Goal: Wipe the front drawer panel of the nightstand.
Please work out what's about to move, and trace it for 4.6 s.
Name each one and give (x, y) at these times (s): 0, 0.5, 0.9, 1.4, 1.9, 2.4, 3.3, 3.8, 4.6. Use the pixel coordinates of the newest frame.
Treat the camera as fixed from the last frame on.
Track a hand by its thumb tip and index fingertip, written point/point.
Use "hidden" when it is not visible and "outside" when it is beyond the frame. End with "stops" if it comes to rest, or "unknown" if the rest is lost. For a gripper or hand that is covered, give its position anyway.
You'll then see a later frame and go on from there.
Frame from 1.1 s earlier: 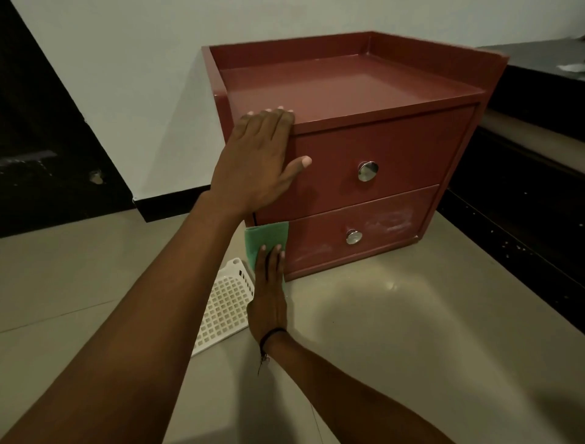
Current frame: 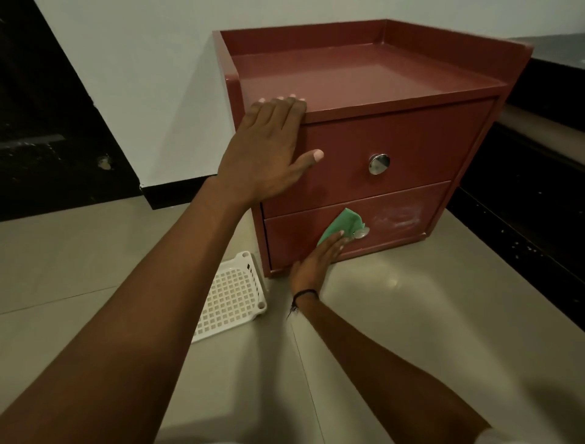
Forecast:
green cloth: (342, 227) (342, 224) (301, 238) (298, 257) (370, 212) (365, 221) (359, 212) (364, 212) (377, 218)
left hand: (319, 148)/(298, 100) (322, 154)/(296, 101) (324, 156)/(298, 102) (324, 150)/(298, 103) (330, 189)/(338, 126) (307, 197)/(333, 134) (304, 209)/(329, 138) (308, 212)/(331, 140) (316, 200)/(330, 139)
right hand: (301, 265)/(341, 241) (303, 265)/(344, 234) (290, 277)/(302, 255) (280, 289)/(299, 250) (341, 256)/(369, 220) (325, 246)/(360, 236) (350, 263)/(381, 220) (345, 259)/(370, 220) (361, 266)/(379, 224)

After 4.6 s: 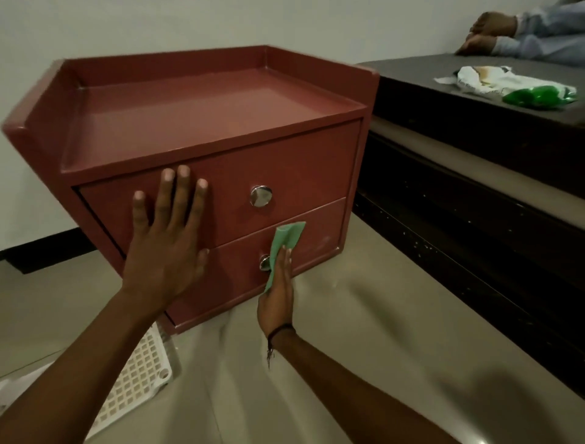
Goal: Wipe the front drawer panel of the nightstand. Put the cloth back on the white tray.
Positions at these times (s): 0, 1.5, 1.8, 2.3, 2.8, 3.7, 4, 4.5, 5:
green cloth: (282, 245) (309, 232) (308, 233) (263, 243) (274, 251) (241, 264) (147, 296) (67, 431) (15, 367)
left hand: (201, 242)/(195, 177) (212, 242)/(194, 178) (208, 246)/(196, 178) (207, 248)/(196, 178) (202, 252)/(195, 180) (152, 292)/(153, 226) outside outside outside
right hand: (274, 298)/(284, 252) (307, 280)/(317, 237) (288, 281)/(305, 241) (273, 296)/(271, 246) (226, 293)/(265, 265) (241, 312)/(243, 262) (162, 351)/(153, 289) (86, 383)/(15, 368) (72, 354)/(32, 331)

